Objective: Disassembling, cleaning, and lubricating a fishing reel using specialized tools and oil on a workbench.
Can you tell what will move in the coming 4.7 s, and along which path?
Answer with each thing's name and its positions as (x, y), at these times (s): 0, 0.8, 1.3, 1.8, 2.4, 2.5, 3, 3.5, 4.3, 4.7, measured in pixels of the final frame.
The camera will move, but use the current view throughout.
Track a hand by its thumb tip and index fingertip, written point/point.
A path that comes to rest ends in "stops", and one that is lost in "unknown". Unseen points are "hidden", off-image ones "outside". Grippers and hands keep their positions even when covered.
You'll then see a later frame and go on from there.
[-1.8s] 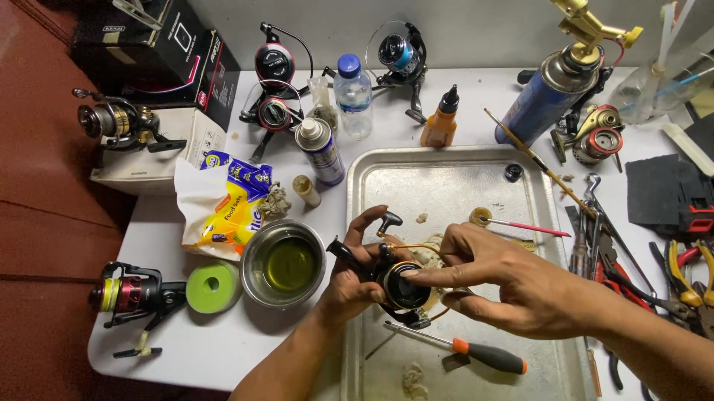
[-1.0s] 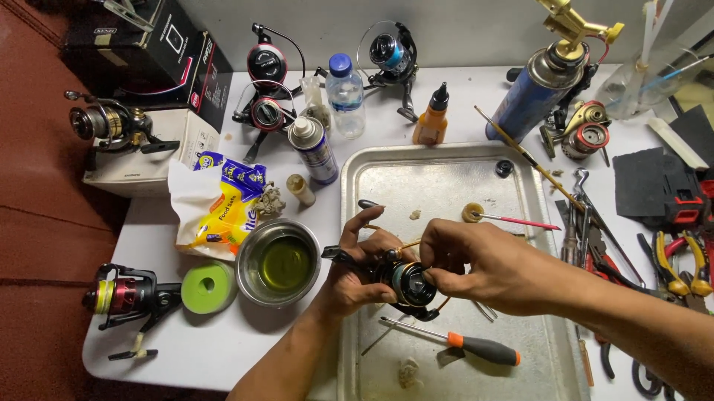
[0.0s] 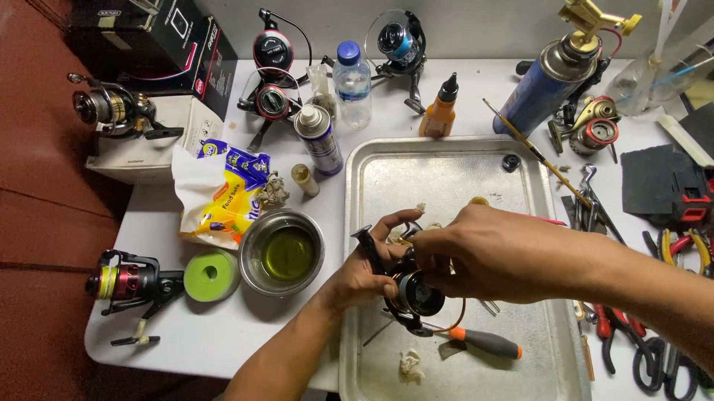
black and gold spinning reel: (413, 290) (399, 282) (382, 258) (385, 264) (388, 268) (389, 270) (396, 267) (399, 271) stops
small red-handled brush: (547, 221) (518, 216) (524, 210) (551, 185) (525, 188) (526, 188) (564, 194) (475, 260) (452, 279) (449, 276)
left hand: (393, 294)/(415, 212) (384, 249)/(410, 221) (364, 234)/(382, 207) (361, 227)/(388, 219) (356, 224)/(389, 225) (356, 224)/(389, 225) (378, 226)/(396, 222) (383, 230)/(400, 225) stops
right hand: (432, 278)/(435, 277) (512, 193)/(509, 203) (518, 219)/(518, 204) (532, 190)/(520, 185) (501, 192)/(497, 190) (502, 193)/(499, 188) (536, 199)/(533, 194) (452, 270)/(444, 265) (428, 280)/(427, 275) (425, 275)/(424, 270)

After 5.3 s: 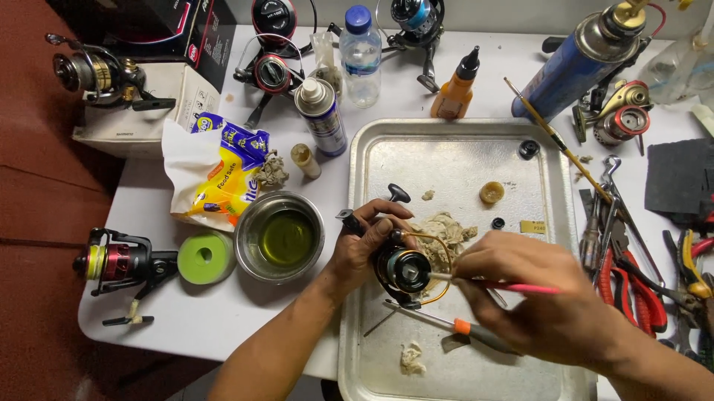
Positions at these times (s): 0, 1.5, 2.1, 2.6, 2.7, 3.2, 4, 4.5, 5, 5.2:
black and gold spinning reel: (404, 268) (396, 261) (396, 263) (396, 262) (395, 262) (415, 253) (415, 251) (420, 259) (430, 271) (428, 268)
small red-handled brush: (494, 284) (520, 217) stops
black round drag knob: (529, 148) (529, 148) (529, 148) (525, 151) (522, 151) (455, 248) (441, 247) (448, 259) (460, 271) (458, 268)
left hand: (389, 223)/(408, 216) (378, 216)/(400, 212) (375, 217)/(399, 211) (371, 216)/(397, 210) (371, 214)/(397, 209) (394, 229)/(409, 213) (403, 232)/(412, 216) (410, 238)/(419, 223) (431, 251)/(439, 233) (427, 246)/(436, 227)
right hand: (466, 277)/(463, 276) (536, 185)/(552, 170) (521, 167)/(545, 144) (518, 157)/(544, 153) (514, 161)/(540, 147) (462, 259)/(435, 233) (447, 265)/(444, 235) (453, 276)/(452, 245) (457, 258)/(481, 270) (469, 272)/(479, 277)

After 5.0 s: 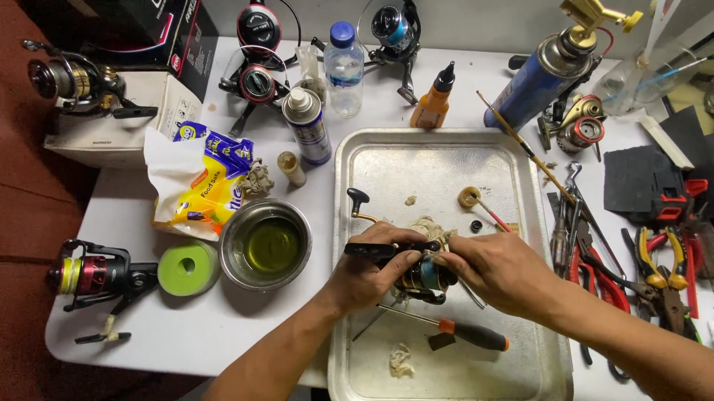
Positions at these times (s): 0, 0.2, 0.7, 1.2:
right hand: (442, 258)/(464, 270) (454, 271)/(463, 275) (449, 273)/(447, 254) (452, 283)/(457, 267)

